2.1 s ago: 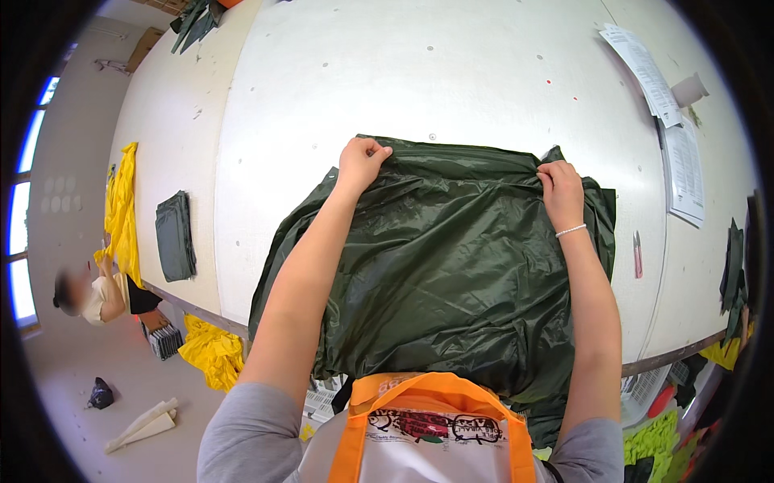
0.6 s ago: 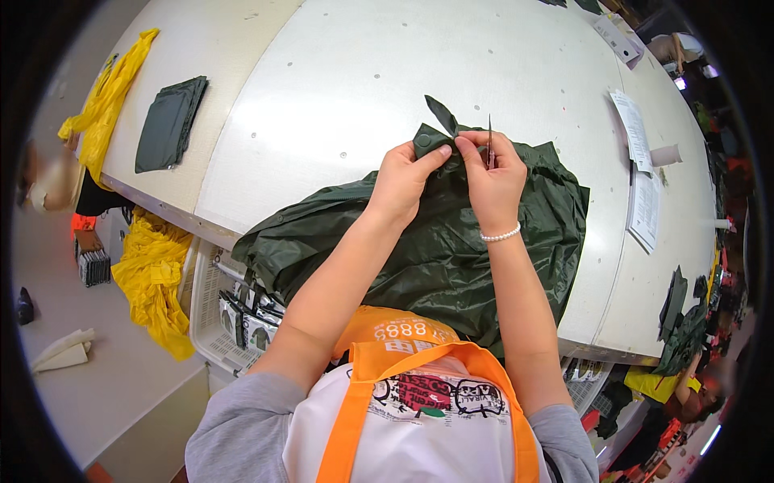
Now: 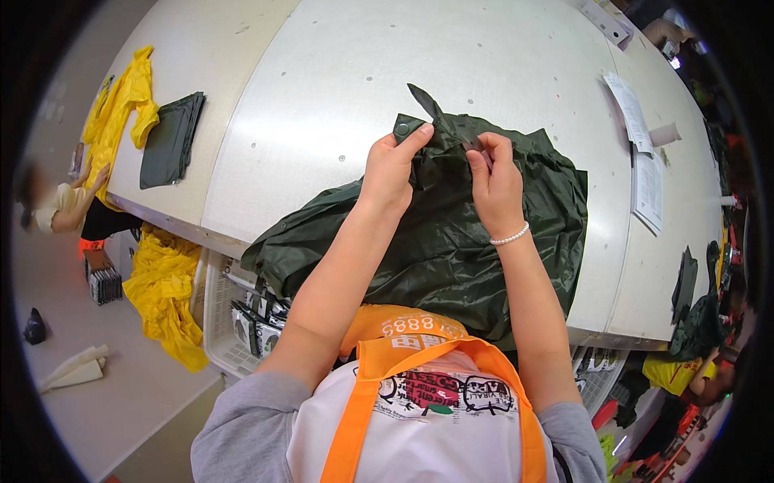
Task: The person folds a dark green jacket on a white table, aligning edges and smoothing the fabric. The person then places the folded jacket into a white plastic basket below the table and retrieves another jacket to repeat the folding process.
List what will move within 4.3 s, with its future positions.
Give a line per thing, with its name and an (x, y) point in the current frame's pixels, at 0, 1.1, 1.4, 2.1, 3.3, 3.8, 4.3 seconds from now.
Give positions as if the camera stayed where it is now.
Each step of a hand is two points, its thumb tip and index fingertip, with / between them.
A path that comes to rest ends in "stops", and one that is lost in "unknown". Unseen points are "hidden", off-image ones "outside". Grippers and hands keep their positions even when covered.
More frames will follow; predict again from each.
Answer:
dark green rain jacket: (435, 229) (440, 232) (440, 232) (444, 226) (460, 229) (484, 233) (505, 238)
small pink thread snips: (479, 149) (456, 129) (460, 133) (460, 134) (485, 142) hidden hidden
left hand: (428, 127)/(429, 131) (435, 131)/(437, 135) (433, 129)/(436, 133) (428, 127)/(431, 131) (411, 121)/(412, 125) (500, 155)/(492, 132) (541, 132)/(533, 86)
right hand: (466, 150)/(480, 139) (452, 141)/(465, 132) (453, 145)/(467, 134) (444, 146)/(458, 136) (451, 140)/(451, 129) (568, 164)/(568, 162) (563, 145)/(558, 143)

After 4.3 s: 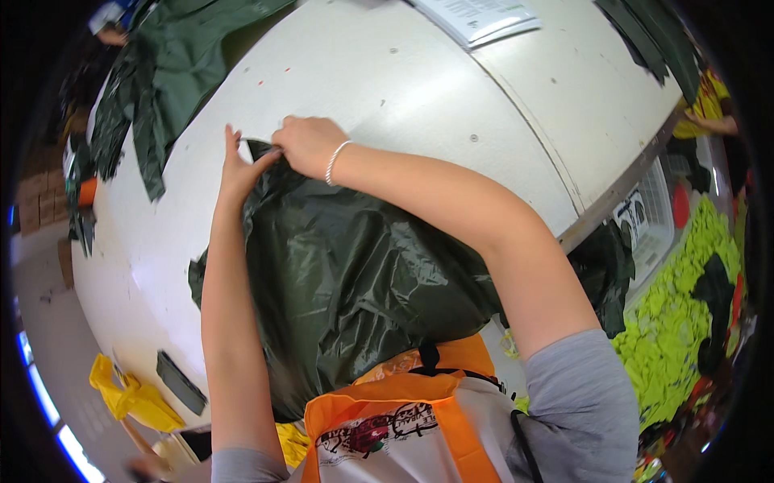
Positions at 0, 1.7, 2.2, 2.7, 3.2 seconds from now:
dark green rain jacket: (357, 272) (329, 261) (316, 275) (301, 279) (299, 311)
small pink thread snips: hidden (314, 130) (299, 149) (439, 82) (523, 117)
left hand: (275, 153)/(227, 129) (294, 153)/(253, 129) (276, 162)/(251, 164) (278, 198)/(240, 187) (329, 212)/(329, 215)
right hand: (288, 147)/(286, 147) (310, 146)/(309, 138) (308, 142)/(313, 139) (439, 86)/(448, 77) (395, 205)/(399, 182)

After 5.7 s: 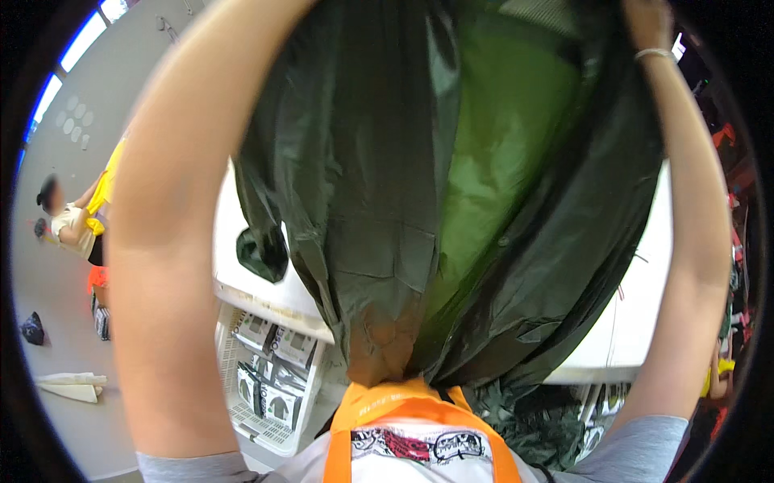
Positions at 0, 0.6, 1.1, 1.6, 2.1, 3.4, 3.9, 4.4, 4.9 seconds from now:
dark green rain jacket: (453, 193) (436, 233) (425, 249) (423, 261) (423, 269) (437, 259) (438, 274) (426, 278) (431, 281)
left hand: outside (386, 350)/(375, 320) (413, 307)/(398, 286) (376, 289)/(385, 287) (379, 287)/(386, 281) (400, 298)/(400, 299) (403, 300)/(405, 302) (442, 322)/(444, 322) (443, 320)/(444, 321)
right hand: (612, 19)/(644, 24) (459, 361)/(474, 333) (484, 323)/(496, 298) (401, 302)/(408, 293) (397, 302)/(400, 300) (445, 303)/(455, 297) (526, 314)/(528, 312) (452, 314)/(455, 324) (438, 343)/(446, 344)

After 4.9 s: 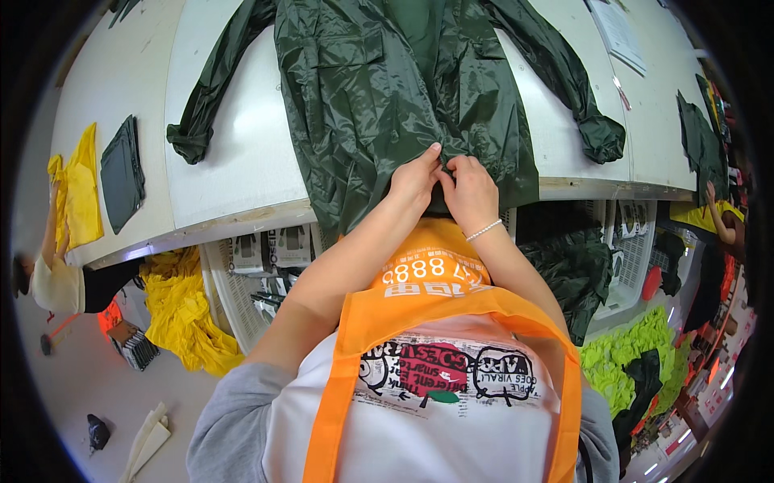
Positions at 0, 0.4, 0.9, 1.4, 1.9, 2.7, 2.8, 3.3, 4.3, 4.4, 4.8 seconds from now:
dark green rain jacket: (411, 85) (411, 79) (411, 86) (410, 84) (409, 87) (407, 77) (408, 73) (390, 100) (404, 81) (407, 75) (405, 65)
left hand: (438, 144)/(439, 146) (428, 146)/(432, 148) (418, 161)/(422, 162) (422, 166)/(425, 167) (426, 175)/(432, 179) (421, 210)/(419, 206) (426, 210)/(417, 206) (430, 257)/(428, 276) (403, 6)/outside (400, 1)/outside outside
right hand: (444, 173)/(453, 171) (445, 174)/(444, 178) (439, 168)/(437, 171) (439, 170)/(439, 172) (435, 169)/(438, 174) (434, 163)/(436, 159) (438, 134)/(438, 132) outside/(409, 2) (418, 19)/(420, 18) (418, 10)/(420, 11) outside

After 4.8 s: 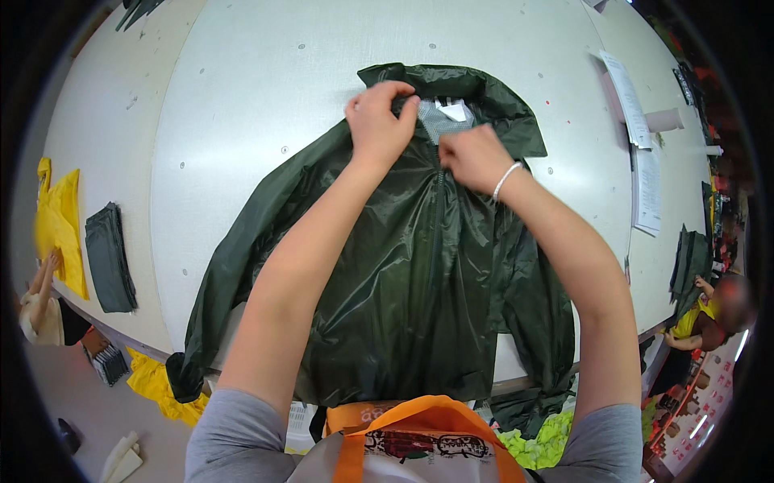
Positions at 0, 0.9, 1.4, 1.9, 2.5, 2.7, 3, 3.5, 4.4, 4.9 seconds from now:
dark green rain jacket: (411, 248) (398, 239) (398, 244) (390, 259) (379, 272) (384, 264) (397, 284) (412, 265) (408, 267) (417, 257)
left hand: (417, 105)/(408, 101) (305, 171)/(273, 160) (203, 193)/(195, 207) (261, 346)/(248, 347) (267, 367)/(269, 363) (274, 360)/(277, 356) (241, 362)/(245, 360) (248, 349)/(243, 354) (268, 384)/(270, 393) (358, 171)/(348, 155)
right hand: (451, 157)/(451, 159) (465, 120)/(462, 105) (592, 240)/(594, 241) (539, 324)/(538, 336) (553, 333)/(541, 343) (491, 356)/(489, 363) (554, 348)/(545, 352) (581, 315)/(579, 320) (556, 363)/(556, 364) (460, 145)/(477, 133)

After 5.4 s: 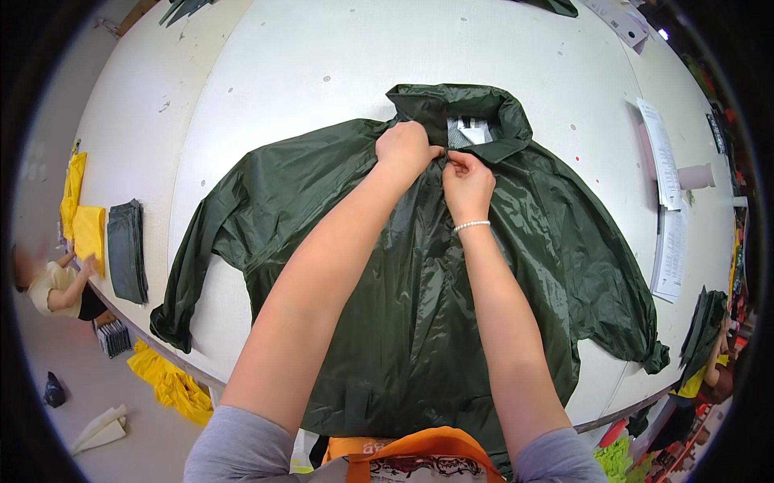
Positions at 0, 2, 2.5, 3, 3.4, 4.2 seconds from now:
dark green rain jacket: (423, 266) (419, 301) (422, 305) (421, 310) (422, 309) (420, 315)
left hand: (440, 154)/(412, 149) (430, 245)/(414, 252) (415, 338)/(395, 345) (416, 341)/(411, 352) (335, 392)/(323, 371) (404, 356)/(386, 354)
right hand: (445, 165)/(453, 156) (429, 278)/(436, 256) (422, 364)/(428, 359) (416, 358)/(420, 353) (487, 400)/(512, 384) (416, 370)/(423, 363)

